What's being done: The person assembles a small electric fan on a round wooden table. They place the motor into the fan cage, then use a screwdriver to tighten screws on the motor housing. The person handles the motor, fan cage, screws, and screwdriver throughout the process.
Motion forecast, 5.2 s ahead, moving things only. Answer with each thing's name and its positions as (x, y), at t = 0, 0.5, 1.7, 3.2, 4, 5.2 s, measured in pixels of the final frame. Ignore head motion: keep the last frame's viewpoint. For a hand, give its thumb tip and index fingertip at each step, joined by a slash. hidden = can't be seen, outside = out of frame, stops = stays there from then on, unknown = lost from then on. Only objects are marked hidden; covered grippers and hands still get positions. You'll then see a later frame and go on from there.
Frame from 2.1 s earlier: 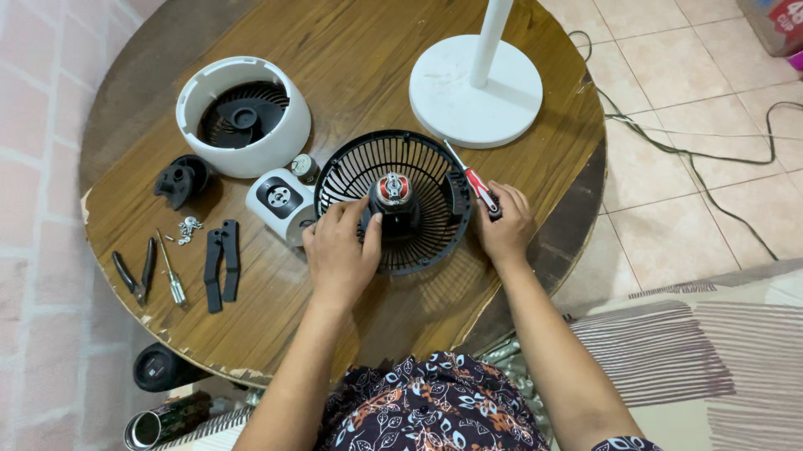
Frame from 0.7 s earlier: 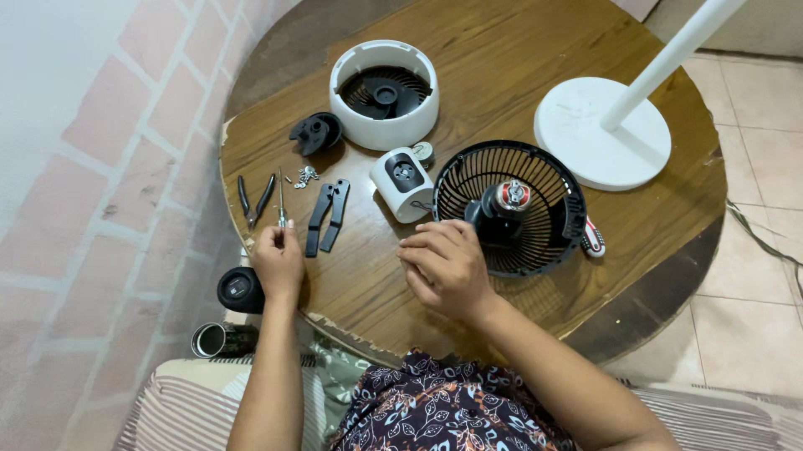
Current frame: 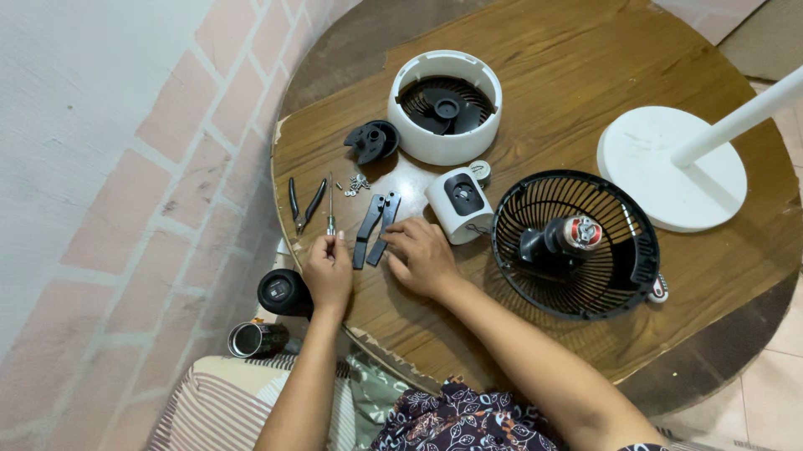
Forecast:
small metal screw: hidden hidden hidden hidden (388, 197) (461, 280)
left hand: (341, 234)/(339, 245) (340, 229)/(341, 239) (339, 225)/(339, 234) (339, 225)/(340, 235) (344, 229)/(343, 243) (452, 273)/(458, 277)
right hand: (391, 257)/(386, 239) (362, 210)/(362, 190) (355, 203)/(349, 188) (357, 205)/(362, 201) (390, 203)/(393, 204) (468, 287)/(471, 279)

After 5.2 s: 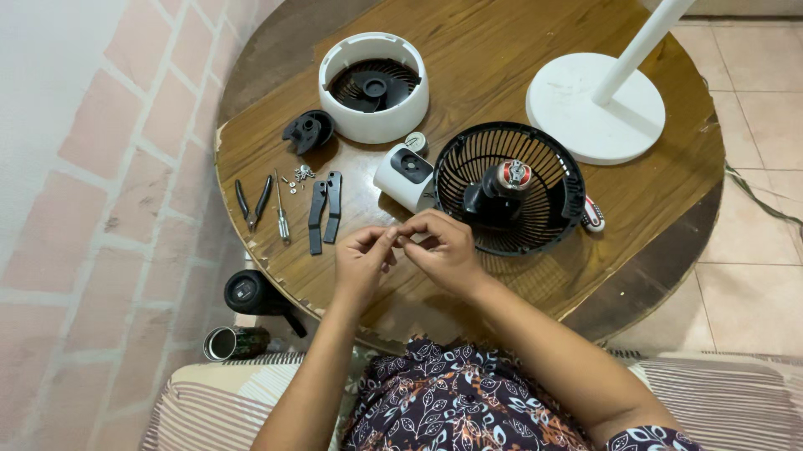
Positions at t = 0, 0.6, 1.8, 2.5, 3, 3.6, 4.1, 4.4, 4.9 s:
red, white and black flag-pattern screwdriver: (590, 212) hidden (581, 197) (524, 231) (516, 237) (517, 232) (529, 225) (542, 224) (602, 210)
small metal screw: (398, 236) (475, 213) (490, 190) (442, 205) (436, 215) (439, 218) (453, 226) (467, 231) (516, 213)
left hand: (391, 233)/(398, 235) (468, 218)/(471, 212) (485, 192)/(491, 188) (428, 213)/(435, 203) (426, 216)/(435, 208) (433, 220)/(437, 212) (454, 231)/(454, 220) (467, 232)/(443, 180) (502, 205)/(491, 157)
right hand: (403, 239)/(403, 230) (546, 200)/(553, 196) (580, 213)/(585, 213) (547, 257)/(536, 226) (541, 262)/(526, 230) (543, 254)/(539, 224) (556, 235)/(556, 212) (578, 225)/(571, 210) (637, 210)/(639, 202)

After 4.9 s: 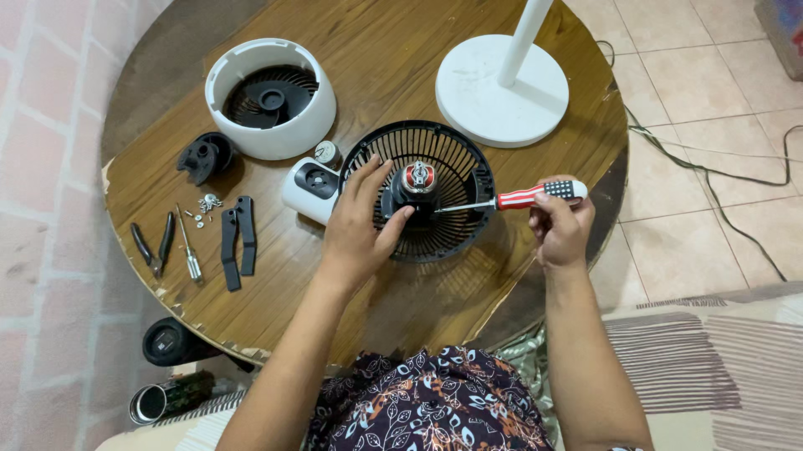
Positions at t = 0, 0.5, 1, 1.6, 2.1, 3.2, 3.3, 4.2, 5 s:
red, white and black flag-pattern screwdriver: (512, 199) (490, 210) (481, 206) (454, 200) (458, 198) (457, 206) (457, 205) (463, 198) (460, 204)
left hand: (407, 211)/(386, 164) (417, 208)/(419, 170) (419, 211)/(422, 174) (417, 215)/(421, 178) (421, 214)/(422, 179) (425, 216)/(420, 180) (426, 216)/(419, 180) (435, 224)/(423, 181) (431, 222)/(422, 180)
right hand: (544, 194)/(545, 186) (492, 211)/(504, 198) (475, 210)/(488, 194) (459, 213)/(449, 170) (455, 214)/(461, 173) (487, 219)/(453, 185) (481, 218)/(455, 181) (441, 213)/(465, 159) (455, 220)/(470, 188)

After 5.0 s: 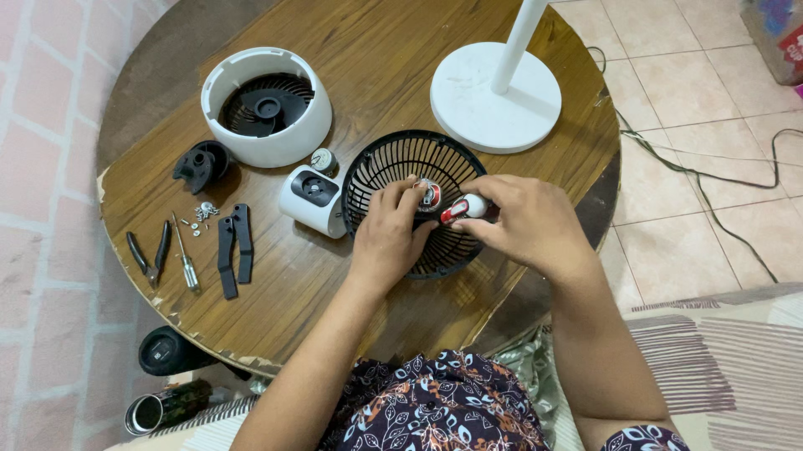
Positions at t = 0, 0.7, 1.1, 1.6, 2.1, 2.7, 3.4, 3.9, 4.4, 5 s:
right hand: (455, 225)/(469, 193) (447, 206)/(475, 185) (469, 222)/(454, 191) (444, 218)/(477, 189) (436, 217)/(462, 183) (454, 218)/(455, 184) (463, 218)/(452, 183) (457, 217)/(460, 185) (455, 206)/(460, 173) (453, 220)/(456, 188)

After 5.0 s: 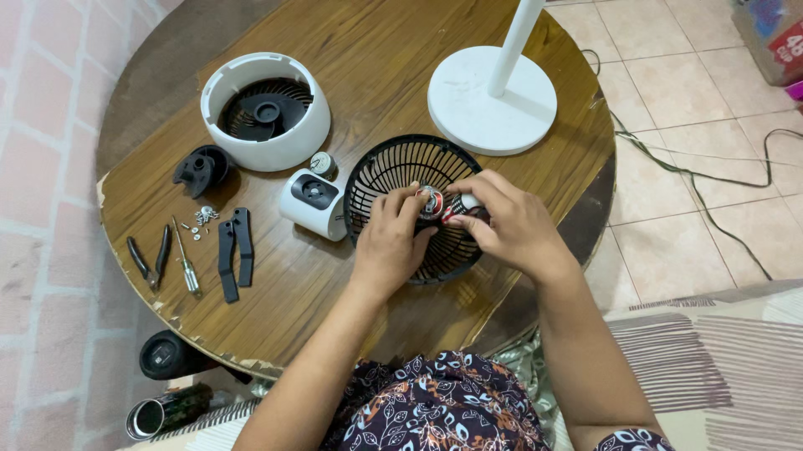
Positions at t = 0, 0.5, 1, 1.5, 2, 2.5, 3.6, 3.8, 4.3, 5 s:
red, white and black flag-pattern screwdriver: (459, 209) (458, 209) (455, 213) (455, 210) (457, 213) (459, 214) (467, 203) (479, 197) (522, 180) (494, 191)
left hand: (430, 233)/(423, 197) (428, 232)/(423, 195) (428, 233)/(423, 194) (427, 233)/(423, 196) (428, 231)/(421, 193) (431, 231)/(422, 193) (429, 227)/(418, 191) (429, 227)/(419, 190) (424, 221)/(412, 181) (426, 215)/(409, 180)
right hand: (454, 222)/(456, 191) (453, 222)/(457, 190) (461, 227)/(450, 192) (436, 228)/(458, 190) (459, 223)/(450, 188) (445, 229)/(457, 188) (458, 215)/(483, 153) (475, 210)/(504, 151) (552, 186)/(574, 185) (497, 210)/(511, 197)

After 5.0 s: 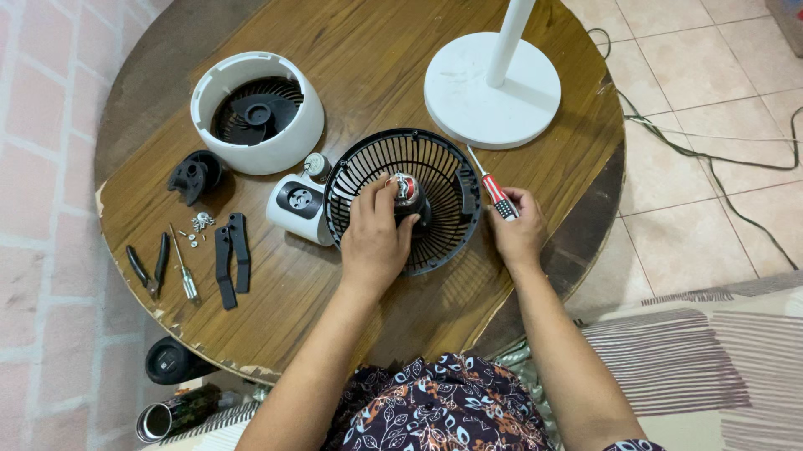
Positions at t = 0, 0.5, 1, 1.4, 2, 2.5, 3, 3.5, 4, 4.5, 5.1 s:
red, white and black flag-pattern screwdriver: (491, 187) (488, 187) (487, 194) (483, 211) stops
left hand: (414, 220)/(393, 185) (414, 219)/(391, 180) (350, 231)/(327, 217) (216, 267)/(207, 278) (181, 289)/(184, 305) (173, 283)/(179, 296) (170, 279)/(177, 294) (173, 281)/(172, 284) (173, 281)/(167, 277) (169, 234)/(166, 226) (181, 225)/(177, 217)
right hand: (492, 208)/(506, 194) (487, 210)/(499, 194) (485, 219)/(493, 202) (386, 248)/(386, 237) (253, 290)/(247, 282) (207, 260)/(198, 245) (198, 229)/(194, 204) (193, 235)/(193, 210) (190, 237)/(190, 205) (200, 235)/(192, 207) (202, 235)/(194, 208)

